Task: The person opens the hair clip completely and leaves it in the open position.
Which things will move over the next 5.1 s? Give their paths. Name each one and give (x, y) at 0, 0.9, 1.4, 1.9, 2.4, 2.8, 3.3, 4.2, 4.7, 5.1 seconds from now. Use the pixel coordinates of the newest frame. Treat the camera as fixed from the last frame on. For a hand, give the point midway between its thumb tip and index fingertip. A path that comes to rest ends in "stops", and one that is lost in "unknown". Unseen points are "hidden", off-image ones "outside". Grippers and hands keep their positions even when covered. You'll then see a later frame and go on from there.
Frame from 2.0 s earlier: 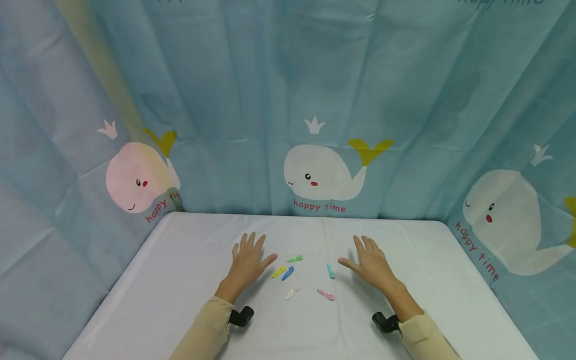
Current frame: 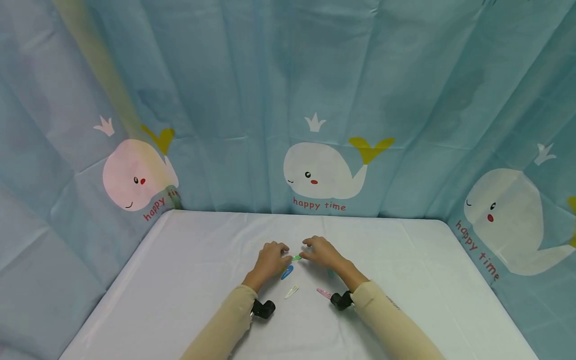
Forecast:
green hair clip: (296, 258) (295, 258) (294, 255) (297, 252) (302, 255) (308, 259) stops
left hand: (285, 257) (284, 263) (284, 259) (288, 255) (292, 258) (300, 263) stops
right hand: (296, 252) (293, 260) (292, 257) (295, 255) (298, 258) (306, 261) stops

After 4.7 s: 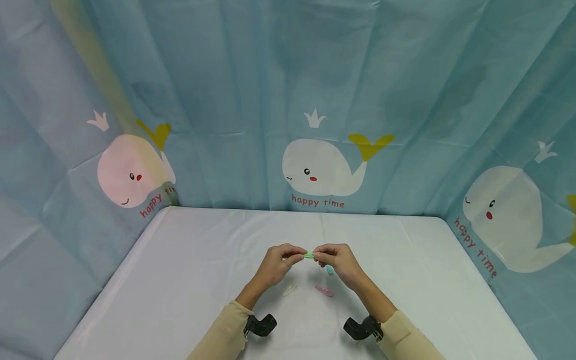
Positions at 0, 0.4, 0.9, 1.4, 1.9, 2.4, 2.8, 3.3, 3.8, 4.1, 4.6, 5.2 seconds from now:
green hair clip: (309, 256) (310, 257) (311, 258) (310, 258) (309, 255) (306, 250) (300, 244) (293, 243) (290, 246) stops
left hand: (301, 257) (299, 259) (300, 259) (299, 259) (296, 256) (294, 251) (288, 245) (281, 246) (277, 248) (277, 247) (274, 250) (272, 254)
right hand: (308, 257) (309, 257) (309, 257) (310, 256) (310, 255) (307, 250) (300, 244) (292, 244) (289, 247) stops

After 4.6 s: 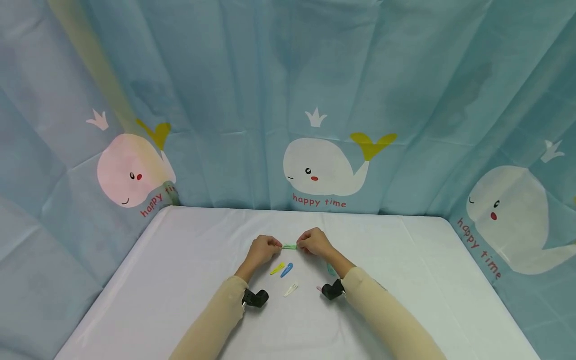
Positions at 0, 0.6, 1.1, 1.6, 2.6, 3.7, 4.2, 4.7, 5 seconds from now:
yellow hair clip: (278, 269) (278, 269) (278, 269) (278, 269) (278, 270) (280, 261) (286, 258) (291, 258) (294, 258)
left hand: (275, 251) (273, 254) (266, 264) (265, 275) (266, 275) (270, 263) (275, 259) (277, 257) (281, 258)
right hand: (292, 246) (290, 249) (280, 256) (275, 267) (276, 270) (278, 262) (285, 259) (290, 259) (294, 260)

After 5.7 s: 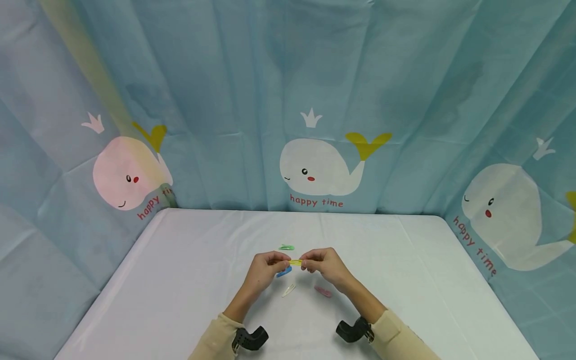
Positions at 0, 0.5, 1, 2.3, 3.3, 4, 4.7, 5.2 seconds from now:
yellow hair clip: (295, 262) (298, 264) (300, 264) (299, 260) (298, 256) (293, 252) (288, 252) (286, 253)
left hand: (284, 264) (287, 265) (288, 266) (287, 261) (287, 257) (281, 253) (276, 253) (274, 256)
right hand: (295, 265) (297, 264) (298, 264) (298, 261) (299, 255) (294, 253) (287, 252) (286, 254)

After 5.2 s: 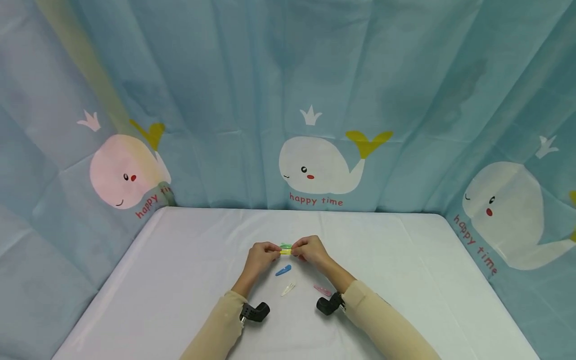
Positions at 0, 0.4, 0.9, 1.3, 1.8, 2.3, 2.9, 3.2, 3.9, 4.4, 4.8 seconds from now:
left hand: (273, 255) (274, 255) (274, 257) (272, 257) (271, 261) (271, 269) (272, 274) (273, 276) (274, 280) (276, 278) (280, 272)
right hand: (286, 253) (286, 254) (287, 256) (287, 256) (288, 259) (287, 262) (284, 268) (281, 269) (281, 272) (283, 268) (287, 263)

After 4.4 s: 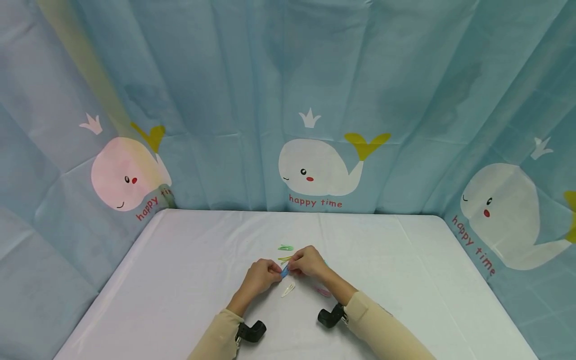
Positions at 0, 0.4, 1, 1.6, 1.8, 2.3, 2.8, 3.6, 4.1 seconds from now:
blue hair clip: (284, 271) (289, 265) (294, 263) (301, 262) (304, 263) (305, 266) stops
left hand: (276, 279) (280, 273) (284, 267) (291, 263) (293, 265) stops
right hand: (283, 270) (286, 264) (291, 263) (301, 263) (302, 263) (304, 266) stops

